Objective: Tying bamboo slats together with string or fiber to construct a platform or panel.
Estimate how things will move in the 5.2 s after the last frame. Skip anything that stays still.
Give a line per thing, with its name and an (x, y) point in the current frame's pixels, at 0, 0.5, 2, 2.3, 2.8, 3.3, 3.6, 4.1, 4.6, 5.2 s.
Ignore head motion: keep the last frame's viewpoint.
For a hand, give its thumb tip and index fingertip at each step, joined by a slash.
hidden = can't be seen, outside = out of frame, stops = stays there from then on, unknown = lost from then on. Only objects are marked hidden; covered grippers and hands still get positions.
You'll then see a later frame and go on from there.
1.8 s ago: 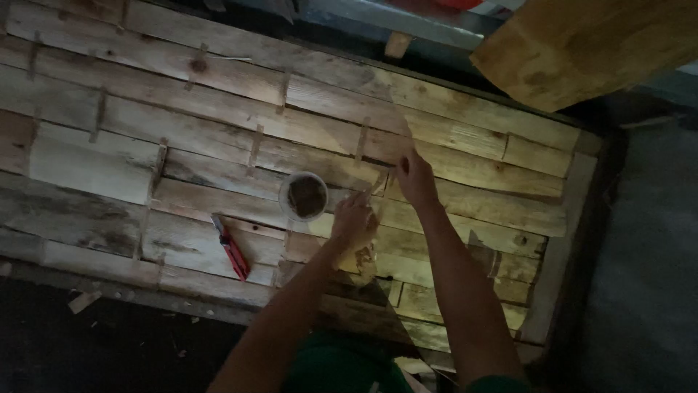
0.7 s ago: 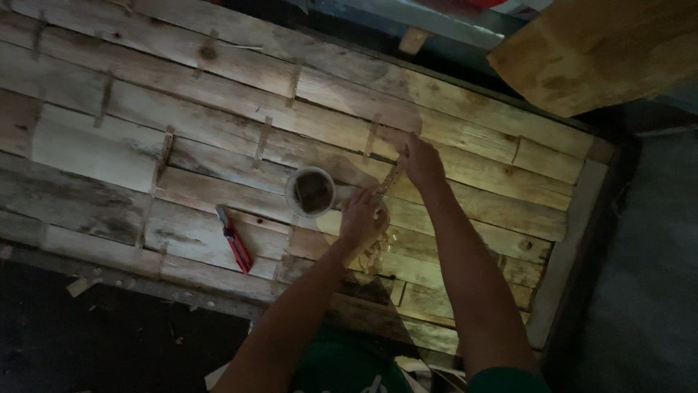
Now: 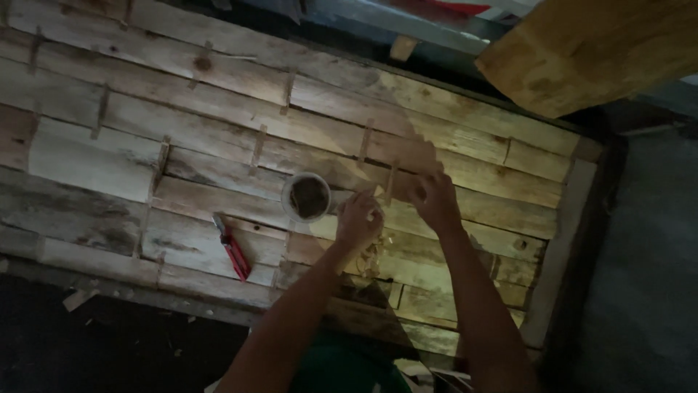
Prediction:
left hand: (377, 217)/(378, 215) (383, 218)/(379, 215) (382, 211)/(377, 209) (382, 210)/(383, 190) (379, 191)/(392, 162) (389, 180)/(394, 151) (394, 179)/(394, 148) (386, 173)/(392, 149) (383, 175)/(390, 150) (384, 184)/(395, 155)
right hand: (410, 191)/(418, 177) (403, 203)/(410, 178) (409, 188)/(398, 160) (410, 177)/(413, 168) (407, 192)/(408, 168) (413, 174)/(417, 161) (405, 176)/(426, 141) (401, 171)/(427, 137) (403, 182)/(421, 144) (404, 174)/(421, 146)

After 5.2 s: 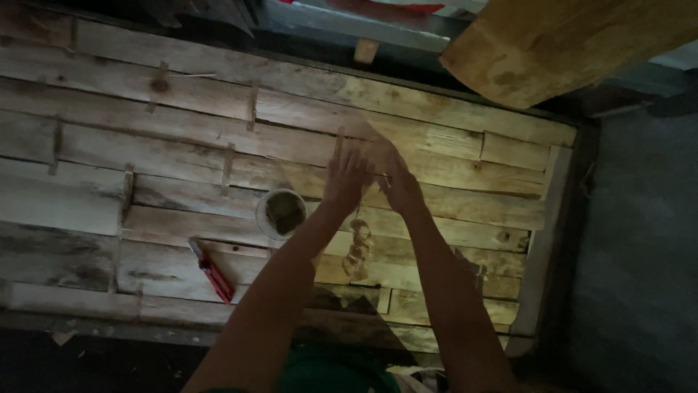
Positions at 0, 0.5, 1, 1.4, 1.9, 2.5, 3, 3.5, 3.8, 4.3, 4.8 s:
left hand: (359, 189)/(367, 160) (357, 187)/(369, 160) (348, 187)/(362, 160) (349, 186)/(364, 162) (353, 183)/(368, 164) (360, 186)/(370, 163) (356, 193)/(372, 169) (355, 189)/(371, 167) (354, 189)/(370, 167) (360, 194)/(372, 165) (366, 205)/(372, 164)
right hand: (378, 177)/(392, 148) (381, 183)/(386, 185) (367, 166)/(385, 168) (367, 174)/(384, 181) (368, 178)/(376, 175) (360, 190)/(383, 191) (365, 196)/(378, 191) (364, 201)/(382, 188) (365, 196)/(380, 191) (368, 205)/(382, 188) (362, 212)/(379, 185)

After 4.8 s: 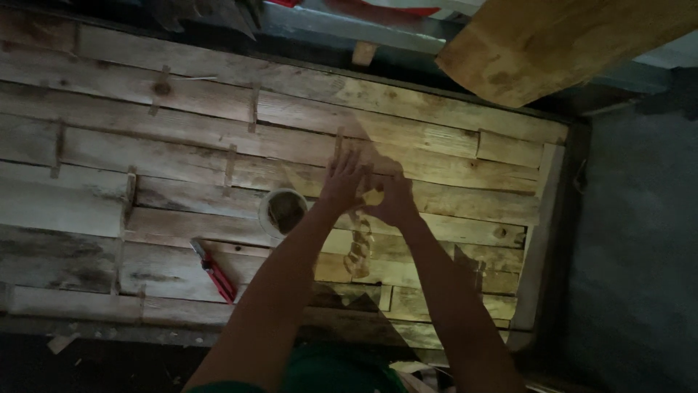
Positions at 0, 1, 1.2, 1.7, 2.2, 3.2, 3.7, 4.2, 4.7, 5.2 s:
curled strip of brown tape: (359, 247) (387, 235) (386, 233) (386, 231) (383, 227) (368, 229) stops
left hand: (365, 204)/(369, 162) (363, 196)/(364, 194) (363, 194)/(364, 194) (359, 196)/(353, 194) (357, 195)/(355, 193) (364, 190)/(368, 175) (353, 197)/(363, 183) (347, 196)/(342, 192) (362, 205)/(357, 167) (351, 201)/(351, 165)
right hand: (361, 210)/(377, 183) (376, 201)/(375, 199) (376, 199)/(376, 199) (374, 198)/(375, 191) (372, 186)/(385, 192) (359, 197)/(369, 193) (357, 212)/(375, 194) (351, 210)/(363, 186) (354, 207)/(373, 174) (378, 163)/(391, 172)

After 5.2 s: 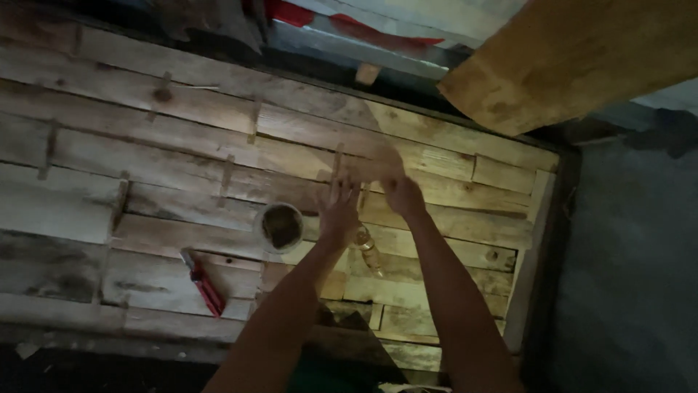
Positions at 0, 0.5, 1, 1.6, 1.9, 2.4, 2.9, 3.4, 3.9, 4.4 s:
left hand: (354, 217)/(355, 181) (358, 220)/(357, 183) (364, 190)/(360, 165) (362, 189)/(365, 161) (364, 187)/(364, 160) (369, 185)/(365, 159) (372, 182)/(364, 159) (370, 182)/(363, 158) (368, 184)/(369, 154) (372, 181)/(374, 151)
right hand: (382, 181)/(393, 189) (375, 170)/(387, 144) (360, 188)/(387, 145) (377, 178)/(388, 157) (373, 185)/(390, 156) (408, 182)/(430, 168) (440, 184)/(475, 177) (436, 185)/(473, 177) (438, 189)/(466, 177) (402, 180)/(411, 157)

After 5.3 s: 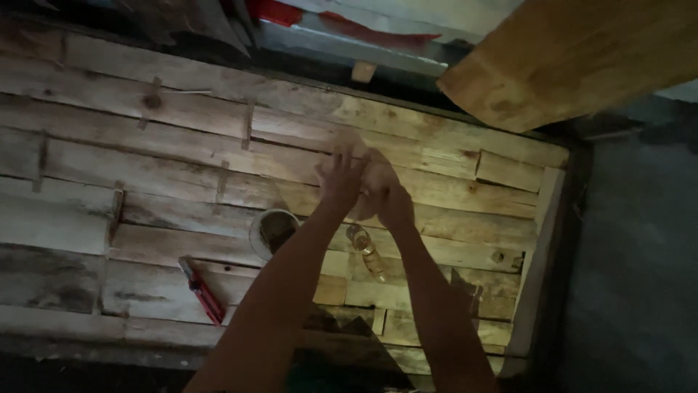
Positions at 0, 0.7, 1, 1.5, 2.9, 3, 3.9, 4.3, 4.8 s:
curled strip of brown tape: (366, 251) (366, 251) (366, 251) (366, 251) (338, 284) (332, 285) (324, 289) stops
left hand: (365, 192)/(366, 154) (361, 185)/(366, 156) (355, 187)/(367, 158) (366, 193)/(356, 170) (335, 275)/(325, 264) (330, 276)/(317, 268) (313, 282)/(307, 274) stops
right hand: (376, 188)/(384, 185) (368, 203)/(380, 179) (355, 223)/(363, 192) (350, 227)/(371, 180) (348, 235)/(362, 185) (346, 239)/(363, 186) (336, 230)/(356, 196) (341, 230)/(364, 197) (346, 234)/(362, 203)

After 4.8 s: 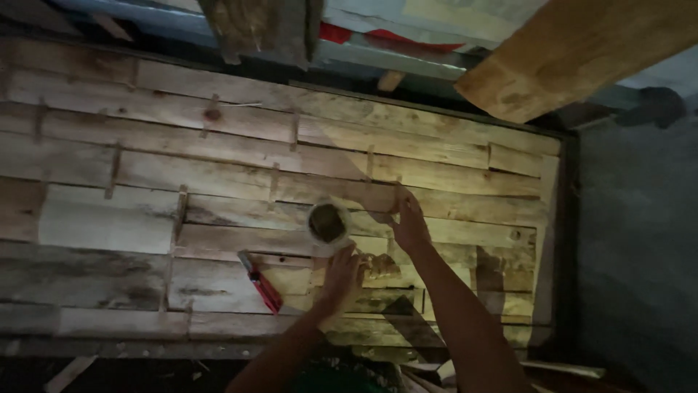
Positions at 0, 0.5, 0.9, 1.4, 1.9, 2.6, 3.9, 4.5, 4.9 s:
curled strip of brown tape: (373, 265) (387, 251) (416, 231) (448, 208) stops
left hand: (362, 269)/(359, 258) (383, 244)/(380, 238) (427, 197)/(423, 188) (448, 176)/(444, 169) (450, 177)/(443, 163) (450, 184)/(442, 166) stops
right hand: (388, 220)/(400, 190) (396, 214)/(399, 193) (454, 180)/(458, 175) (485, 162)/(498, 147) (485, 165)/(504, 151) (478, 175)/(499, 152) (487, 165)/(506, 149) stops

